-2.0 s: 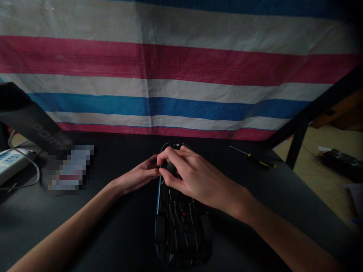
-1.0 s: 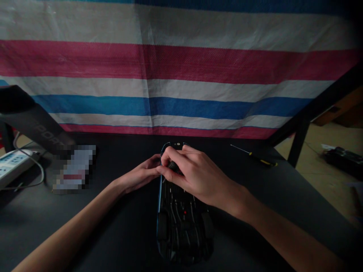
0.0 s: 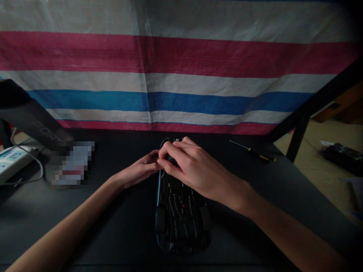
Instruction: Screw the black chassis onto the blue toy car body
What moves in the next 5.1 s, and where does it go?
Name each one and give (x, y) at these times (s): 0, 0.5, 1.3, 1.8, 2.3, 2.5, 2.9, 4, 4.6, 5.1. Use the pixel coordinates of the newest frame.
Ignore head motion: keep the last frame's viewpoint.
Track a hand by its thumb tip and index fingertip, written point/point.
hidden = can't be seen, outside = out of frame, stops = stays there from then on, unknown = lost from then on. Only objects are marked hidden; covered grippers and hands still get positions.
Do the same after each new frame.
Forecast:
small black-handled screwdriver: (172, 161) (172, 159) (169, 164) (170, 164) (170, 163) (169, 162) (167, 163) (198, 158) (203, 154) (210, 150)
left hand: (163, 167)/(166, 156) (163, 168)/(165, 157) (164, 169)/(166, 159) (164, 169)/(167, 157) (163, 168)/(165, 157) (163, 169)/(168, 158) (163, 167)/(167, 157) (125, 142)/(108, 125) (155, 152)/(155, 142) (162, 161)/(162, 147)
right hand: (160, 165)/(161, 166) (162, 163)/(164, 165) (167, 168)/(160, 166) (168, 167)/(160, 164) (161, 164)/(163, 165) (167, 166)/(160, 165) (177, 160)/(169, 165) (207, 154)/(204, 152) (213, 148)/(209, 145) (216, 143)/(214, 135)

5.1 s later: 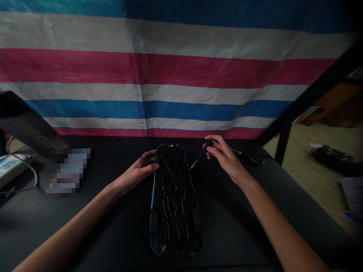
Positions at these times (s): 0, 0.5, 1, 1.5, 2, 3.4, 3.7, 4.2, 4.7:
black toy car chassis: (175, 197) (175, 197) (175, 197) (178, 197) (181, 196) (197, 191) (213, 184) (210, 184) (211, 188)
small black-handled screwdriver: (201, 154) (208, 168) (207, 181) (207, 181) (207, 181) hidden hidden hidden hidden
right hand: (208, 148)/(206, 140) (205, 157)/(203, 153) (190, 151)/(191, 145) (149, 159)/(162, 144) (151, 155)/(162, 141) (188, 158)/(184, 133) (214, 160)/(210, 144) (218, 165)/(206, 160) (219, 168)/(211, 162)

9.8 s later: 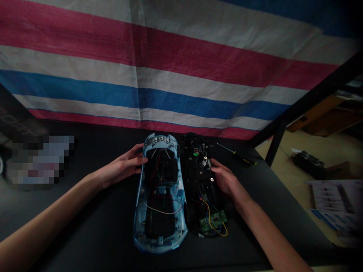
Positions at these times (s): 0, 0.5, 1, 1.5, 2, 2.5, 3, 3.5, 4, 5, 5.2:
black toy car chassis: (202, 184) (202, 183) (203, 182) (203, 182) (202, 182) (202, 183) (203, 183) (203, 182) (203, 183) (215, 179) (218, 179)

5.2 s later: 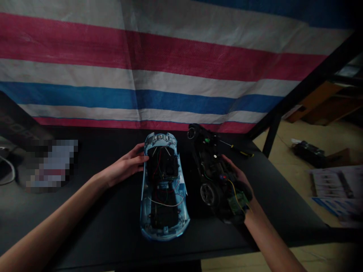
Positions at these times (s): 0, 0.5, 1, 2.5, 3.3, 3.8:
black toy car chassis: (217, 172) (218, 171) (173, 192) (165, 187) stops
blue toy car body: (164, 184) (163, 184) (158, 189) (163, 189) stops
right hand: (221, 157)/(207, 164) (232, 150)/(198, 154) (153, 166)/(167, 138) (186, 155)/(184, 150) (190, 171)/(189, 171) (191, 171)/(188, 171)

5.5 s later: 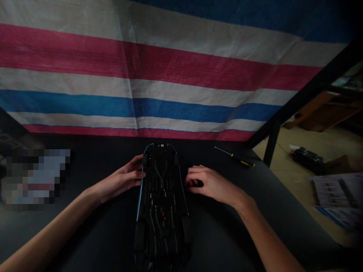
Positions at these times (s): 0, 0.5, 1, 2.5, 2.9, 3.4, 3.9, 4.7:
right hand: (187, 191)/(187, 190) (188, 188)/(186, 189) (180, 189)/(180, 188) (208, 178)/(208, 178) (207, 180)/(207, 180) (206, 180)/(207, 181) (209, 181)/(209, 181) (186, 187)/(187, 188)

